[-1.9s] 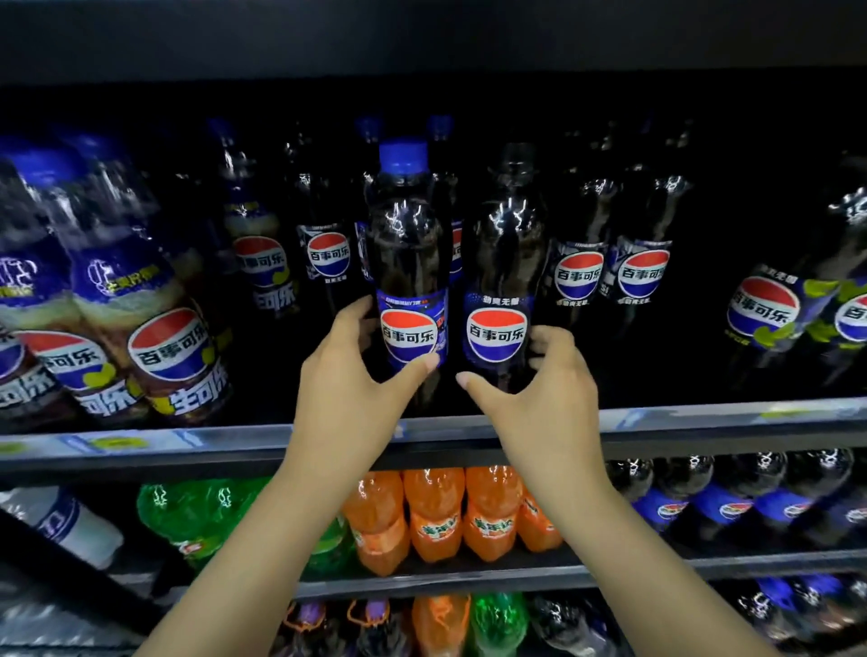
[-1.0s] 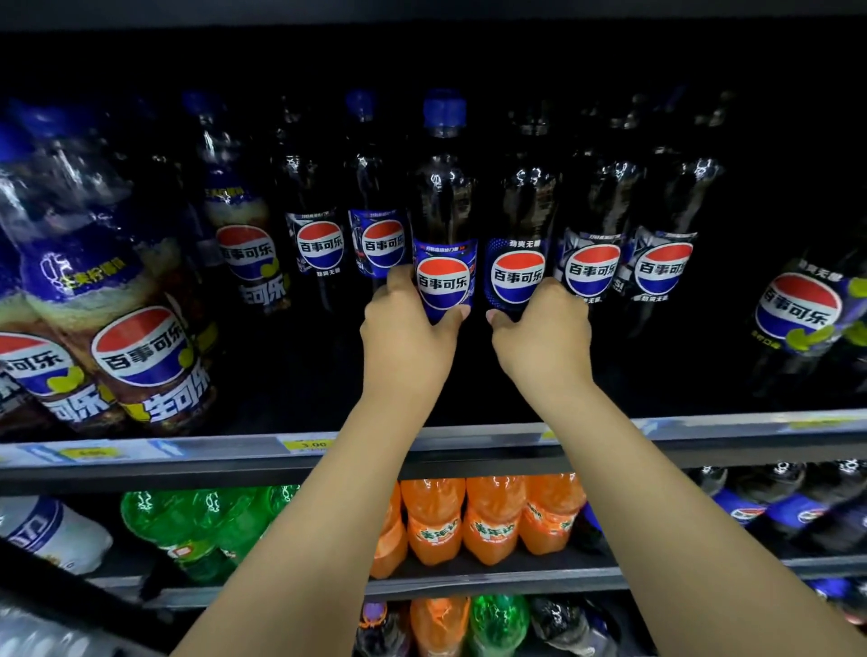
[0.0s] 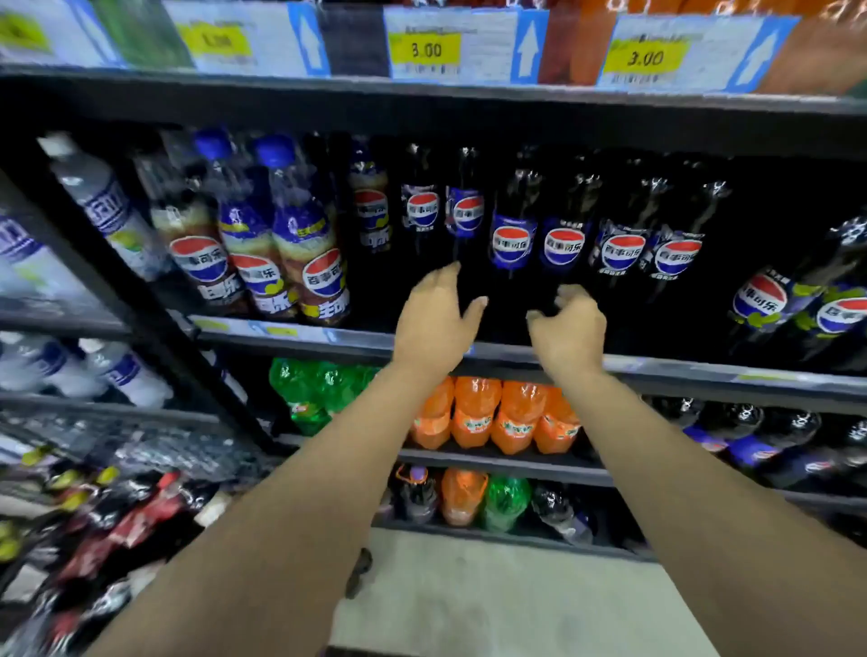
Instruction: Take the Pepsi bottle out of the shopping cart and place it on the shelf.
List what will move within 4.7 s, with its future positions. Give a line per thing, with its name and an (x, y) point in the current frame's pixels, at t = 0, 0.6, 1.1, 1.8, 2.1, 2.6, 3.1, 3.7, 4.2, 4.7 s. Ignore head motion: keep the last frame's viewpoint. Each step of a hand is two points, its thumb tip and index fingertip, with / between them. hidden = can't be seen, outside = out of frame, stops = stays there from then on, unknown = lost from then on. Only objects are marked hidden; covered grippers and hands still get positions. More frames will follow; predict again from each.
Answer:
black-capped Pepsi bottle with black label: hidden hidden outside (179, 648) (186, 649) (163, 649) (138, 567) (335, 324) (393, 224) (395, 242)
black-capped Pepsi bottle with blue label: hidden (294, 626) (294, 626) (303, 612) (288, 616) (232, 627) (237, 542) (458, 324) (460, 229) (458, 244)
left hand: (480, 295)/(452, 260) (161, 612)/(150, 598) outside/(101, 640) outside/(164, 652) outside outside (160, 586)/(138, 569) (370, 357)/(330, 343) (425, 240)/(392, 216) (425, 275)/(380, 240)
right hand: (538, 310)/(562, 291) (213, 583)/(255, 534) outside/(248, 654) (277, 652)/(316, 631) (257, 646)/(297, 636) outside/(238, 638) (210, 587)/(249, 545) (431, 361)/(454, 333) (432, 255)/(455, 235) (431, 285)/(464, 248)

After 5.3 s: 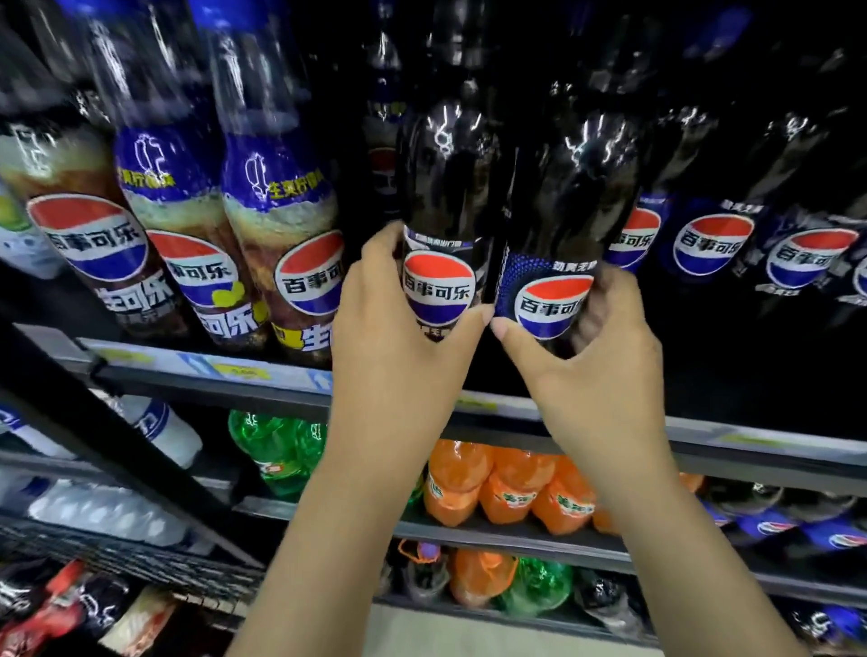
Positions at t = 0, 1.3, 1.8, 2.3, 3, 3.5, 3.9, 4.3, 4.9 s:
black-capped Pepsi bottle with black label: (444, 230) (470, 174) (464, 192) stops
black-capped Pepsi bottle with blue label: (562, 244) (555, 182) (551, 193) stops
left hand: (490, 306)/(414, 220) (480, 245)/(432, 197) (470, 252)/(414, 224) outside/(226, 600) outside outside outside outside outside
right hand: (493, 323)/(560, 256) (516, 246)/(562, 248) (493, 277)/(552, 249) (425, 578)/(497, 508) outside outside outside outside outside

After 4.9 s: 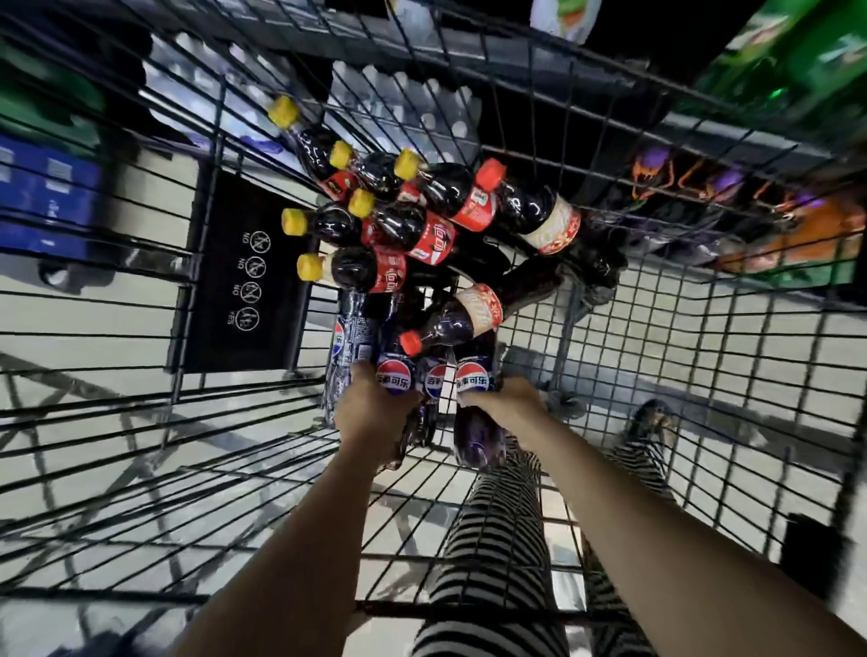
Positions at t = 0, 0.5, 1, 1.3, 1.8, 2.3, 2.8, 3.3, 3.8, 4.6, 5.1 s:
black-capped Pepsi bottle with black label: (394, 375) (362, 371) outside hidden hidden hidden hidden hidden hidden hidden hidden
black-capped Pepsi bottle with black label: (475, 386) (574, 414) outside hidden hidden hidden hidden hidden hidden hidden hidden
left hand: (424, 392)/(375, 377) (404, 401)/(340, 390) outside unknown
right hand: (455, 399)/(471, 396) (538, 429)/(559, 414) outside unknown

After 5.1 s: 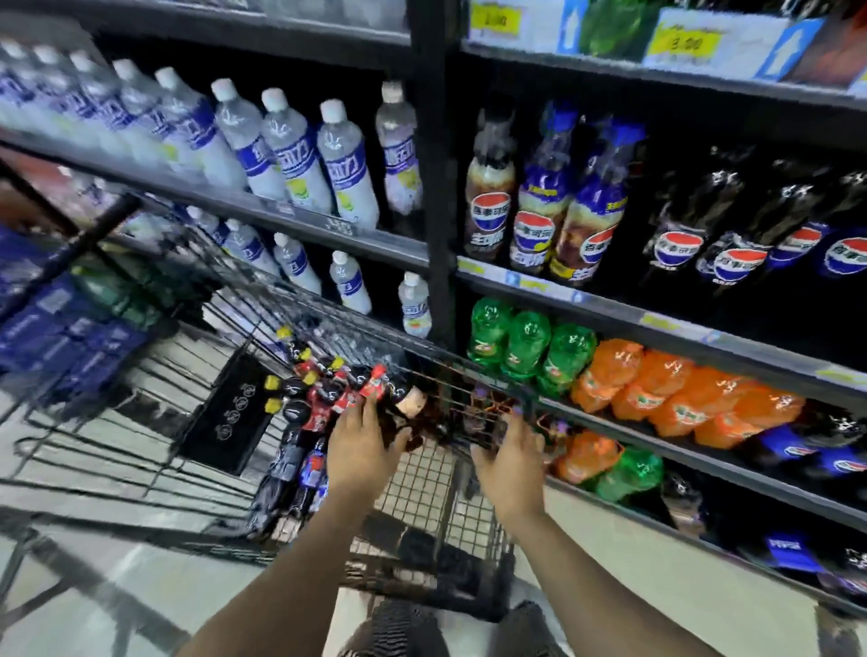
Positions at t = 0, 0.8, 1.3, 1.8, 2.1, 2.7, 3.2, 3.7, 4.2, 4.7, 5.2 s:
black-capped Pepsi bottle with black label: (282, 467) (282, 467) (283, 463) (281, 463) (261, 469) (326, 413) (550, 384) (809, 298) (835, 268) (817, 280) (805, 279)
black-capped Pepsi bottle with black label: hidden (317, 492) (323, 496) (330, 482) (335, 488) (430, 431) (688, 434) outside outside outside outside
left hand: (406, 422)/(366, 388) (289, 461)/(262, 463) (298, 474)/(272, 474) (298, 464)/(265, 479) (278, 475)/(252, 496) (350, 423)/(315, 435) (577, 414)/(538, 406) (859, 324)/(783, 314) outside/(812, 260) (858, 310)/(797, 275) (814, 327)/(773, 286)
right hand: (474, 442)/(504, 417) (323, 499)/(351, 505) (303, 496)/(323, 514) (316, 499)/(331, 510) (324, 512)/(337, 506) (415, 451)/(432, 443) (653, 433)/(669, 436) outside outside outside (845, 343)/outside

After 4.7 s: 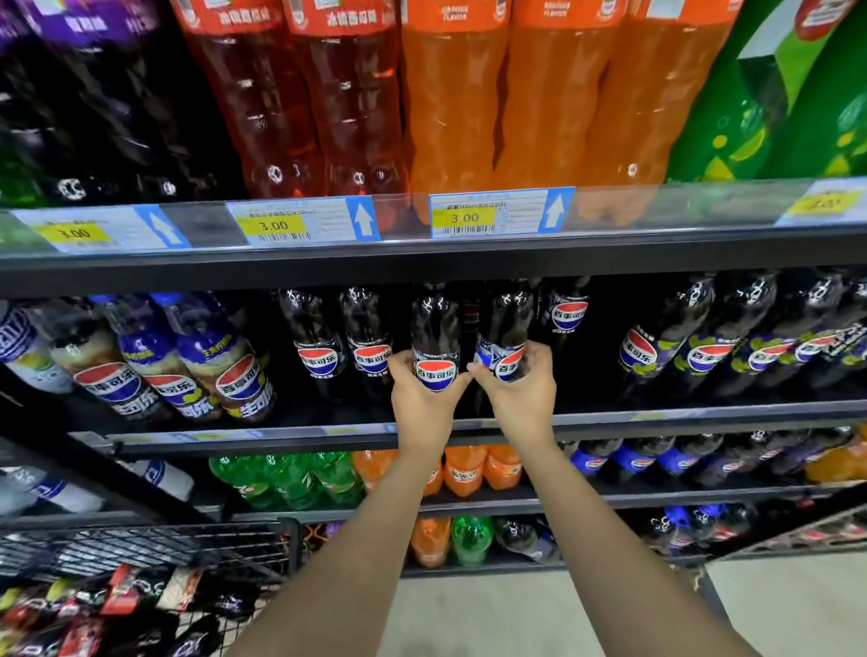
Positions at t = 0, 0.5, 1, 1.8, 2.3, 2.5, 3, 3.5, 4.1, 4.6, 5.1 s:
black-capped Pepsi bottle with black label: (435, 352) (431, 352) (424, 346) stops
black-capped Pepsi bottle with black label: (501, 345) (495, 355) (478, 342) stops
left hand: (470, 370)/(418, 353) (450, 394)/(414, 364) (439, 383)/(406, 374) (435, 382)/(399, 376) (240, 592)/(206, 586) outside outside outside outside outside outside
right hand: (474, 365)/(512, 344) (479, 399)/(506, 365) (466, 381)/(485, 360) (460, 384)/(496, 357) (292, 594)/(334, 538) outside/(257, 605) outside outside outside outside outside

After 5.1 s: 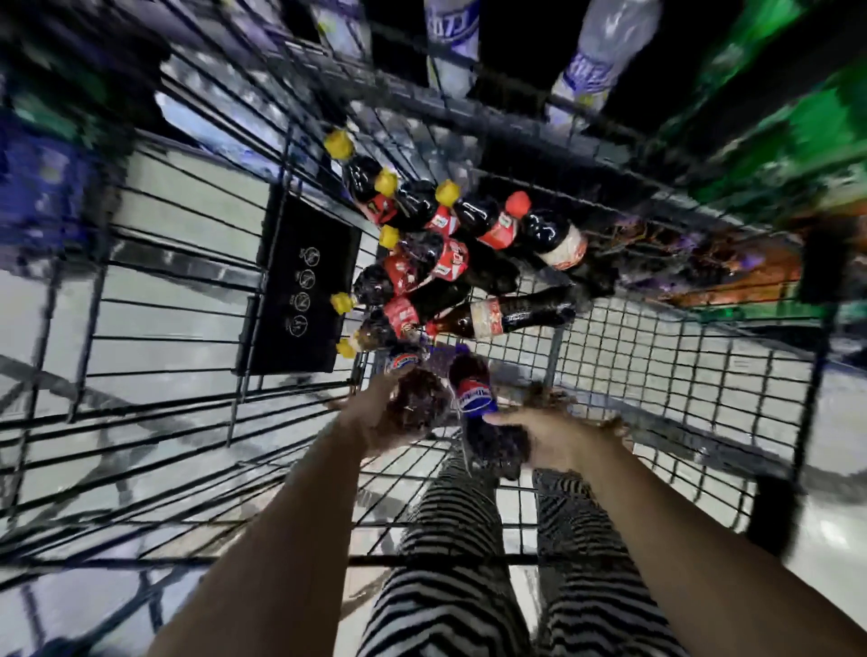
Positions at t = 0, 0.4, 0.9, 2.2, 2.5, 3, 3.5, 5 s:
black-capped Pepsi bottle with black label: (412, 386) (489, 375) (807, 390) hidden hidden hidden outside outside
blue-capped Pepsi bottle: (480, 409) (602, 381) outside hidden hidden hidden outside outside
left hand: (420, 373)/(428, 395) (502, 390)/(508, 397) outside/(732, 410) unknown
right hand: (474, 429)/(475, 433) (623, 427)/(589, 417) outside unknown

